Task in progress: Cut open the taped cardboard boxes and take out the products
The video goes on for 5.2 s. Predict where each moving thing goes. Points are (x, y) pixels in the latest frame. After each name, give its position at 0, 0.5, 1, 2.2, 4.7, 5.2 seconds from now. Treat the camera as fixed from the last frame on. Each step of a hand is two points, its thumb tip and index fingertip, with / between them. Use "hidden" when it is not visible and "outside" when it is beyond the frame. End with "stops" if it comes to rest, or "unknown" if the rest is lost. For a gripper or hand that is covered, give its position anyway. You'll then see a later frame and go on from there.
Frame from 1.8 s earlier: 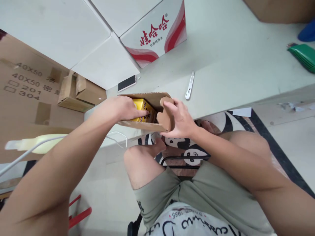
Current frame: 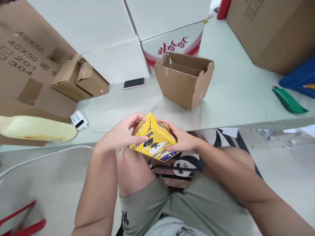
yellow product box: (154, 138) (157, 106) (126, 65) (225, 61) hidden hidden
open brown cardboard box: (185, 80) (185, 80) (185, 80) (185, 80) hidden (206, 43)
left hand: (150, 137)/(144, 123) (149, 118)/(142, 97) (118, 59)/(129, 66) (166, 103)/(167, 107) (158, 99)/(160, 103) (157, 99)/(157, 104)
right hand: (165, 154)/(158, 121) (160, 119)/(168, 96) unknown

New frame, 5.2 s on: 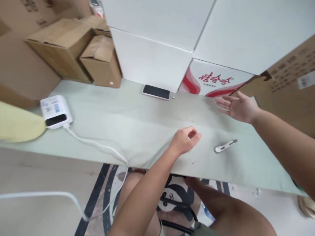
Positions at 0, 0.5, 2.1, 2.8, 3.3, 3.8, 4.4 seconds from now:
plain cardboard box with clear tape: (102, 61) (102, 61) (196, 134) (191, 139) (207, 148) (222, 152) (220, 151)
white utility knife: (225, 146) (225, 146) (233, 141) (234, 149) (294, 163) (271, 200) (269, 200)
left hand: (199, 133)/(195, 138) (156, 120)/(154, 127) (184, 130)/(184, 112) (192, 141)/(188, 127) (193, 145)/(194, 132) (210, 163)/(204, 139) (212, 161)/(201, 138)
right hand: (233, 92)/(220, 97) (117, 91)/(113, 79) (234, 147)/(221, 138) (244, 146)/(242, 142) (288, 152)/(282, 152) (230, 173)/(226, 171) (228, 171)/(224, 172)

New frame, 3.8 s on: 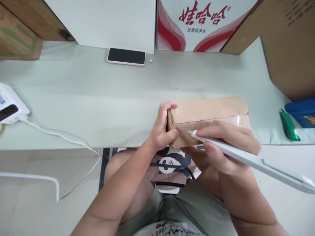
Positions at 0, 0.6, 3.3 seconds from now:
plain cardboard box with clear tape: (209, 119) (208, 118) (192, 117)
left hand: (180, 133)/(177, 106) (181, 131)/(174, 106) (180, 97)/(175, 91)

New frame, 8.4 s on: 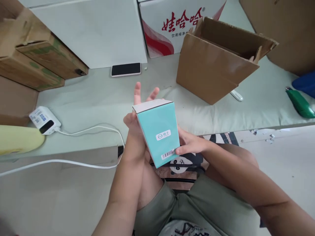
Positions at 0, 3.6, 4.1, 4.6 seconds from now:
plain cardboard box with clear tape: (219, 62) hidden (258, 35) hidden
teal and white product box: (158, 132) (215, 8) (215, 8) hidden
left hand: (133, 106)/(139, 84) (178, 111)/(177, 118) (182, 110)/(182, 116) (181, 110)/(181, 116)

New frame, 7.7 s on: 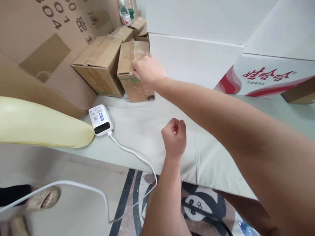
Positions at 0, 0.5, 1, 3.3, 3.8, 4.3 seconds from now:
taped cardboard box with coconut print: (135, 71) (140, 84) (237, 144) (290, 174) (288, 174) (288, 168)
left hand: (182, 120)/(176, 133) (172, 125)/(174, 135) (192, 132)/(186, 115) (302, 179)/(268, 152) (278, 170)/(270, 152) (299, 178)/(272, 154)
right hand: (136, 67)/(135, 72) (151, 85)/(148, 88) (314, 155)/(299, 143) unknown

